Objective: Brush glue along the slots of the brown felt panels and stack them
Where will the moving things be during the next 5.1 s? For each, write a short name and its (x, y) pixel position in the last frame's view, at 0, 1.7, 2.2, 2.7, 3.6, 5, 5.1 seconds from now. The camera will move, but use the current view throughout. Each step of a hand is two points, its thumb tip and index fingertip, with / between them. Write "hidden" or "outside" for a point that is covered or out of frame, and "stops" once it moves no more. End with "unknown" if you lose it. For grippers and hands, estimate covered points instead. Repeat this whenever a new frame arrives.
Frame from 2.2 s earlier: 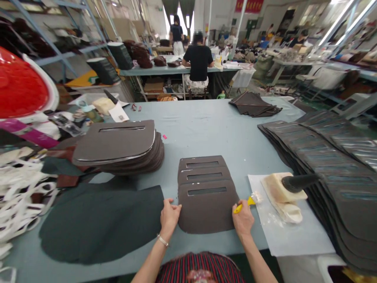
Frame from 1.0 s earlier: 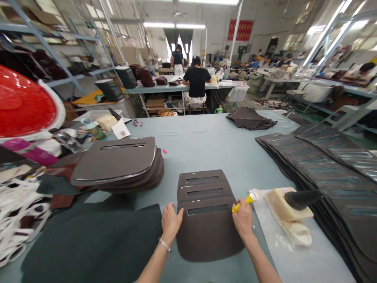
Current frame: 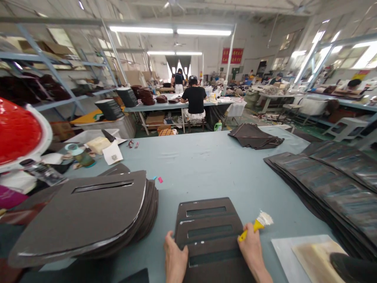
yellow-handled glue brush: (256, 226) (238, 182) (228, 169) (219, 197) (214, 282) (249, 220) (238, 218)
brown slotted felt panel: (217, 267) (210, 220) (211, 225) (211, 217) (206, 200) stops
brown slotted felt panel: (209, 230) (203, 190) stops
brown slotted felt panel: (206, 209) (200, 179) stops
dark green fabric piece: hidden hidden hidden outside outside (210, 240) (210, 240)
right hand: (244, 236)/(243, 230) (226, 187)/(228, 186) (220, 176)/(220, 173) (208, 207)/(209, 205) outside (242, 226)/(241, 214) (234, 227)/(233, 211)

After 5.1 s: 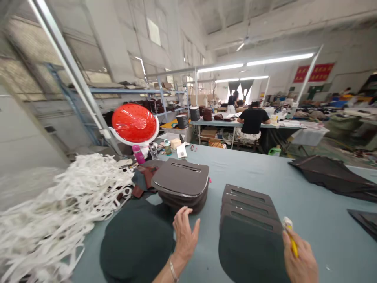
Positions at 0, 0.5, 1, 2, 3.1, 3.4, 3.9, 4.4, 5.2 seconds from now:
yellow-handled glue brush: (290, 234) (163, 165) (164, 155) (209, 165) (178, 198) (164, 163) (181, 161) (202, 167) (186, 183)
left hand: (196, 219)/(192, 211) (168, 195)/(170, 184) (166, 195)/(168, 184) (165, 190)/(169, 185) (154, 172)/(160, 172) (158, 177)/(162, 174) (160, 177)/(164, 173) (160, 175)/(162, 173) (168, 171)/(174, 169)
right hand: (284, 237)/(284, 228) (161, 165)/(165, 165) (165, 153)/(166, 154) (207, 164)/(208, 166) (176, 194)/(177, 196) (163, 163)/(164, 163) (178, 161)/(179, 162) (198, 166)/(201, 166) (180, 181)/(182, 183)

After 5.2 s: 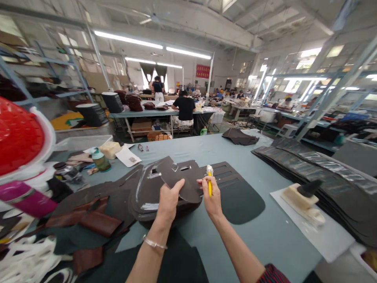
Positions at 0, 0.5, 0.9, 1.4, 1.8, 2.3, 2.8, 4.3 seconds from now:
yellow-handled glue brush: (210, 180) (257, 202) (273, 202) (271, 189) (272, 186) (261, 184) (260, 183) (258, 183)
brown slotted felt panel: (177, 182) (227, 230) (243, 219) (256, 205) (255, 200) (247, 198) (249, 196) (250, 195)
left hand: (186, 179)/(183, 175) (227, 221)/(227, 208) (228, 212)/(224, 210) (252, 201)/(243, 197) (241, 200)/(235, 201) (231, 200)/(223, 200) (231, 202)/(226, 198) (226, 204)/(220, 201)
right hand: (205, 182)/(203, 182) (251, 199)/(252, 200) (266, 203)/(268, 202) (265, 193)/(266, 191) (265, 190)/(268, 188) (257, 187)/(257, 185) (258, 188)/(256, 185) (255, 188)/(254, 186)

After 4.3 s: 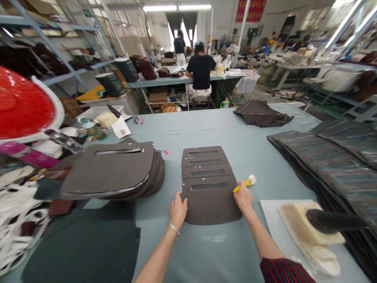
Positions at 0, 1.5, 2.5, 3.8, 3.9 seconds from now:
yellow-handled glue brush: (245, 184) (192, 219) (191, 232) (247, 207) (248, 207)
brown slotted felt panel: (211, 200) (208, 191) stops
dark green fabric piece: (82, 244) (82, 244) outside (212, 234) (214, 234)
left hand: (185, 199)/(182, 194) (183, 246)/(186, 238) (121, 273)/(124, 270) (185, 228)/(182, 218) (187, 228)/(185, 217)
right hand: (238, 189)/(238, 186) (192, 226)/(189, 223) (186, 246)/(186, 246) (244, 217)/(239, 213) (246, 216)/(241, 211)

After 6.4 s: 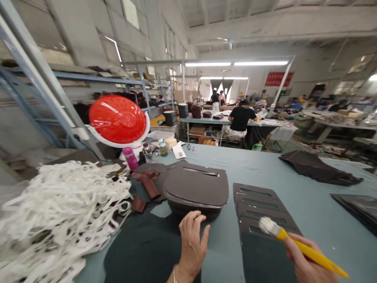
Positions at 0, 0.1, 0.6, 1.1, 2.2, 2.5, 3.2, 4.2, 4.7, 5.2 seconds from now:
yellow-handled glue brush: (292, 241) (240, 202) (178, 158) (232, 170) (214, 184) (193, 172) (207, 163) (233, 185) (228, 184) (231, 198)
brown slotted felt panel: (196, 186) (196, 186) (196, 186) (196, 186) (196, 186) (196, 186) (196, 186) (193, 186) (197, 182) (192, 194)
left hand: (205, 228)/(205, 218) (192, 211)/(191, 200) (182, 201)/(183, 193) (183, 200)/(185, 192) (177, 184)/(179, 181) (177, 184)/(179, 181) (178, 186)/(180, 181) (206, 180)/(210, 179) (212, 174)/(211, 179) (176, 180)/(183, 175)
right hand: (288, 236)/(288, 234) (237, 201)/(239, 201) (174, 158)/(176, 160) (230, 169)/(230, 171) (211, 181)/(213, 183) (193, 170)/(194, 172) (206, 162)/(206, 163) (230, 182)/(228, 179) (222, 181)/(220, 181) (223, 193)/(224, 194)

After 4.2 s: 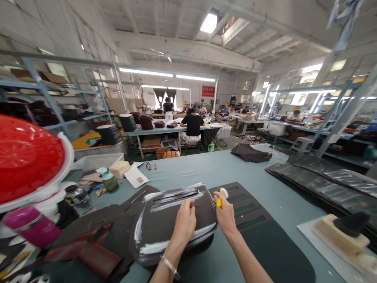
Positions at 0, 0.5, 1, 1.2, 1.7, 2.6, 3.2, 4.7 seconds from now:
yellow-handled glue brush: (221, 199) (219, 202) (229, 217) (265, 239) (315, 265) (301, 230) stops
brown slotted felt panel: (176, 220) (182, 214) (196, 252) outside outside (278, 257) (276, 259) (276, 260)
left hand: (192, 207)/(195, 202) (200, 199)/(198, 202) (195, 270)/(195, 244) (206, 280)/(202, 241) (258, 273)/(243, 250) (256, 261)/(248, 262) (250, 265)/(245, 264) (252, 265)/(246, 263)
right hand: (217, 197)/(213, 194) (214, 202)/(209, 201) (221, 217)/(220, 216) (256, 237)/(255, 235) (305, 265)/(305, 264) (299, 239)/(295, 236) (294, 238)/(295, 235) (295, 238)/(295, 235)

